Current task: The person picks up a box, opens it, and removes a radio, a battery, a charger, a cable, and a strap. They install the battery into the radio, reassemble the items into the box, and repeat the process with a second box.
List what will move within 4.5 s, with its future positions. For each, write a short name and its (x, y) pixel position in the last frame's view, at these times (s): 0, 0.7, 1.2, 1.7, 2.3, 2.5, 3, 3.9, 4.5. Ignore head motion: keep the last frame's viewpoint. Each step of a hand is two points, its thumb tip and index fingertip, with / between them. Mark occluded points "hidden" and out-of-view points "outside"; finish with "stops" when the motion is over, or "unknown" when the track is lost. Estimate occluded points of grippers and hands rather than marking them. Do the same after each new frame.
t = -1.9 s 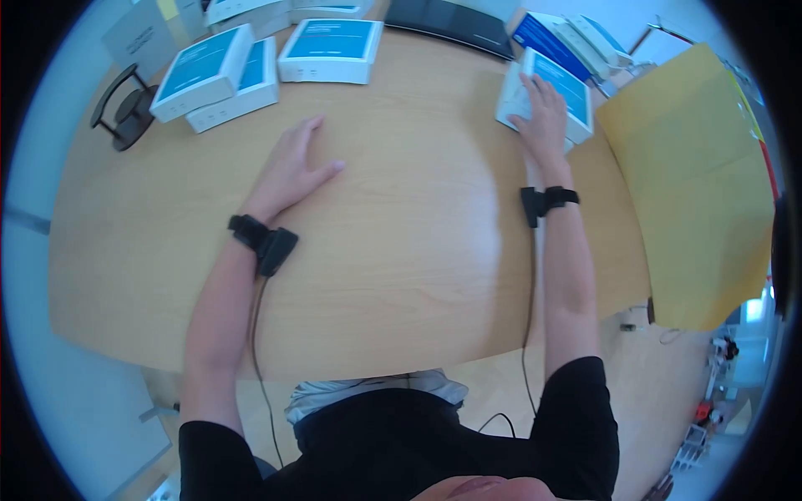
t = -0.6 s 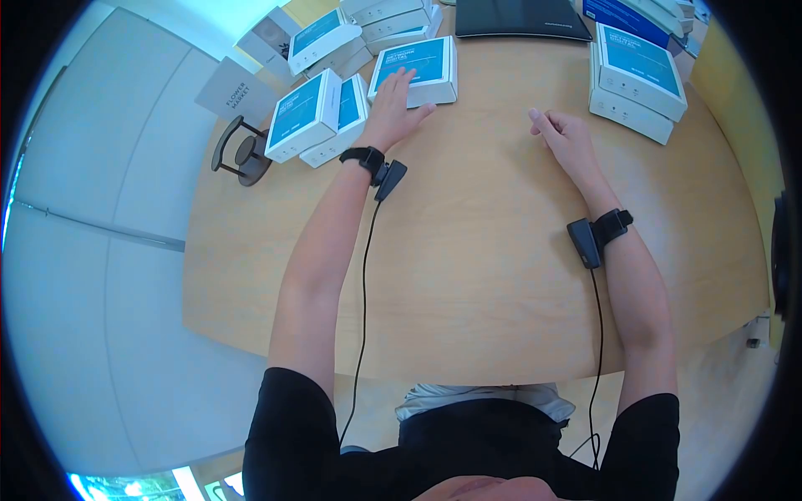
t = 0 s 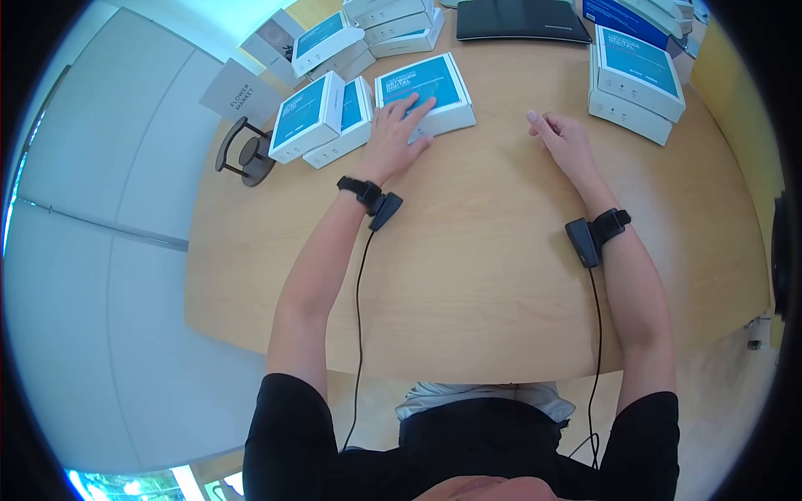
white and teal cardboard box: (425, 96) (437, 130) (441, 130) (442, 131) (441, 129) (441, 129) (443, 148) (444, 182) (442, 185)
left hand: (428, 140)/(432, 100) (398, 183)/(411, 137) (402, 186)/(429, 142) (433, 186)/(432, 135) (416, 179)/(439, 134) (420, 176)/(434, 140) (387, 141)/(395, 126) (389, 113)/(341, 74) (405, 174)/(369, 129)

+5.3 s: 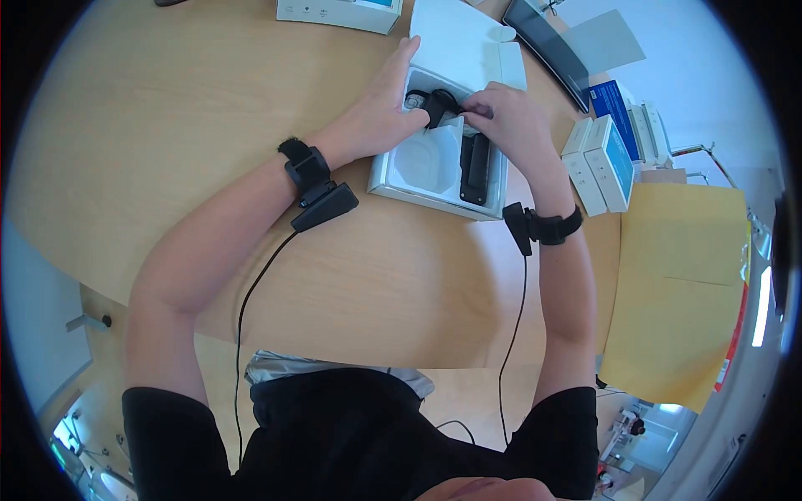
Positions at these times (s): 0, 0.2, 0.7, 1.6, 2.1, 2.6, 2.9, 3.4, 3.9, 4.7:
bundled black cable: (459, 104) (462, 102) (531, 138) (518, 153) stops
black plug charger: (432, 110) (432, 110) (432, 110) (429, 110) (431, 111) (432, 113) (431, 112) (531, 86) (525, 136) (527, 135)
thin black strap: (415, 93) (415, 93) (415, 93) (415, 93) (415, 93) (415, 93) (415, 93) (415, 93) (415, 93) (441, 102)
left hand: (422, 113)/(413, 43) (416, 108)/(413, 38) (411, 97)/(414, 42) unknown
right hand: (468, 115)/(469, 107) (471, 115)/(474, 107) (529, 140)/(533, 144) (453, 106)/(436, 94) (449, 109)/(438, 95) (452, 109)/(443, 97) (451, 112)/(443, 97) (534, 100)/(534, 95) (529, 139)/(528, 152) (468, 105)/(461, 119)

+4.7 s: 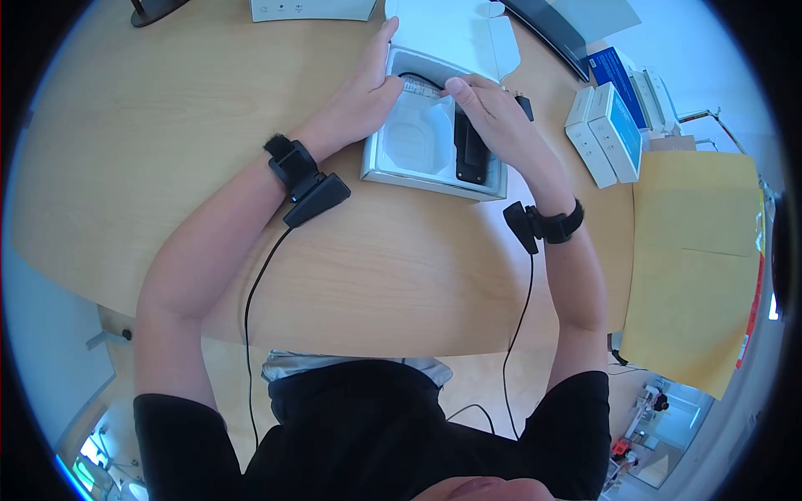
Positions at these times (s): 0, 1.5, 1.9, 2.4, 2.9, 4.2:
white and teal cardboard box: (439, 120) (449, 118) (454, 120) stops
thin black strap: (429, 81) (520, 93) stops
black handheld radio: (469, 152) (471, 151) (490, 151) (534, 108) (522, 18) (510, 25)
black battery with belt clip: (474, 149) (478, 148) (498, 150) (543, 108) (525, 16) (491, 22)
left hand: (394, 75)/(391, 22) (397, 80)/(394, 21) (398, 81)/(395, 21) (533, 95)/(520, 33) outside outside/(513, 5)
right hand: (454, 80)/(451, 96) (480, 137)/(487, 119) (503, 148)/(512, 135) (571, 90)/(558, 73) (555, 76)/(524, 72) (502, 82)/(490, 77)

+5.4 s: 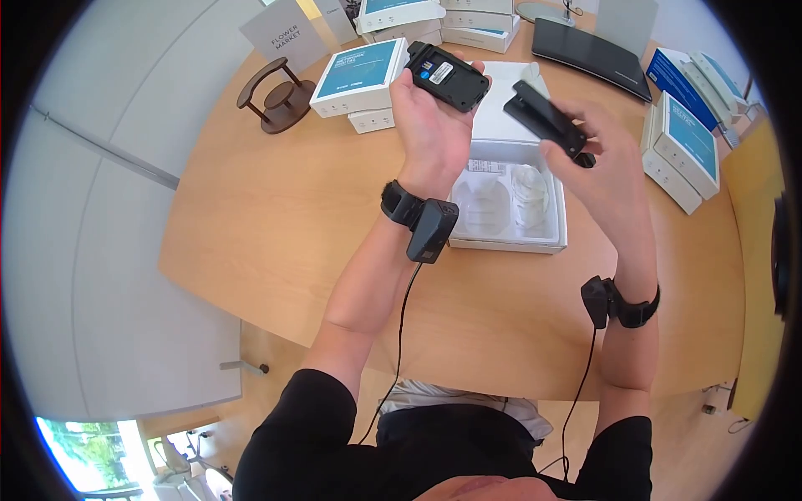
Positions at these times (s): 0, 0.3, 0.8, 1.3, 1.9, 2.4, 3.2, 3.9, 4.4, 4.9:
black handheld radio: (447, 76) (484, 74) (507, 83) (471, 69) (516, 82) (522, 98) (542, 121) (531, 124) (492, 108) (494, 109)
black battery with belt clip: (545, 119) (531, 107) (528, 122) (534, 140) (538, 119) (524, 123) (547, 125) (533, 129) (483, 111) (483, 113)
left hand: (408, 68)/(446, 53) (438, 63)/(495, 45) (534, 90)/(500, 42) (426, 55)/(477, 42) (523, 78)/(528, 65) (548, 102)/(531, 70) (567, 122)/(549, 94) (523, 78)/(543, 92) (433, 67)/(501, 86) (425, 68)/(490, 81)
right hand: (550, 146)/(557, 106) (529, 140)/(546, 93) (513, 151)/(542, 94) (531, 168)/(538, 104) (518, 152)/(550, 74) (521, 168)/(564, 57) (520, 170)/(554, 77) (517, 171)/(540, 77) (511, 155)/(515, 157) (510, 157)/(514, 161)

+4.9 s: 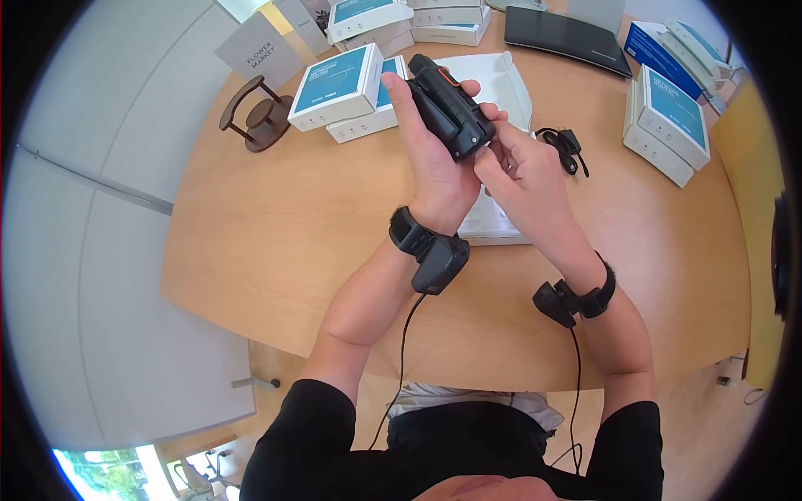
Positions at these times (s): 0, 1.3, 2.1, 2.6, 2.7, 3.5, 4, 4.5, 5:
black handheld radio: (455, 106) (454, 104) (404, 76) (464, 79) (460, 80) (506, 117) (505, 121) (525, 110) (519, 189)
black battery with belt clip: (445, 113) (459, 105) (515, 96) (496, 113) (489, 112) (511, 120) (509, 122) (540, 106) (524, 184)
left hand: (379, 77)/(449, 78) (408, 72)/(454, 77) (348, 77)/(396, 49) (484, 79)/(467, 53) (495, 85)/(462, 51) (528, 118)/(519, 91) (522, 104)/(514, 100) (453, 110)/(464, 94) (431, 177)/(448, 153)
right hand: (479, 153)/(485, 156) (476, 147)/(492, 96) (509, 129)/(520, 83) (481, 142)/(508, 92) (475, 151)/(503, 97) (493, 167)/(504, 75) (497, 166)/(505, 78) (516, 155)/(530, 70) (517, 226)/(516, 153)

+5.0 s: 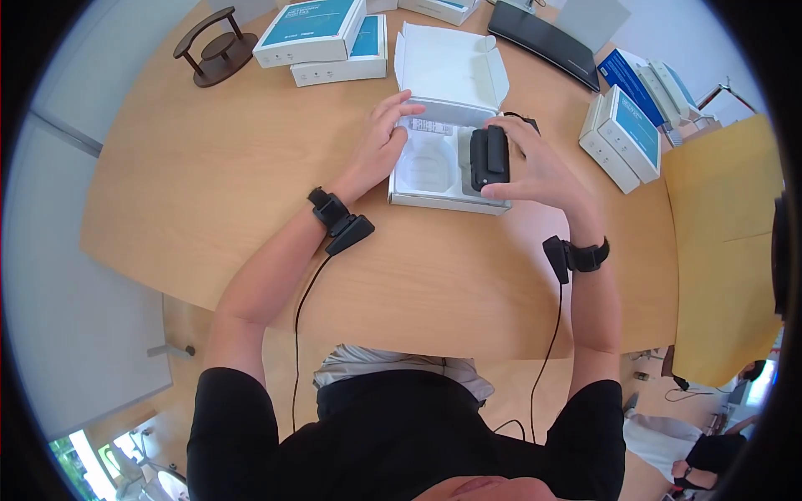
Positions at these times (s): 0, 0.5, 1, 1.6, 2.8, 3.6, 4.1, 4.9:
bundled black cable: (520, 139) (520, 139) (520, 139) (520, 139) (520, 139) (520, 139) (520, 139) (447, 152)
black plug charger: (531, 125) (531, 125) (531, 125) (540, 108) (422, 127) stops
thin black strap: (513, 115) (513, 115) (513, 115) (513, 115) (528, 148) (450, 97) (422, 146) (422, 146)
black handheld radio: (486, 159) (478, 166) (464, 166) stops
black battery with belt clip: (494, 155) (485, 163) (465, 162) stops
right hand: (485, 191)/(491, 125) (471, 202)/(477, 140) (546, 130)/(546, 111) (537, 118)/(544, 103) (515, 124)/(523, 124) (479, 101)/(483, 99) (516, 113)/(519, 107) (453, 158)/(461, 144)

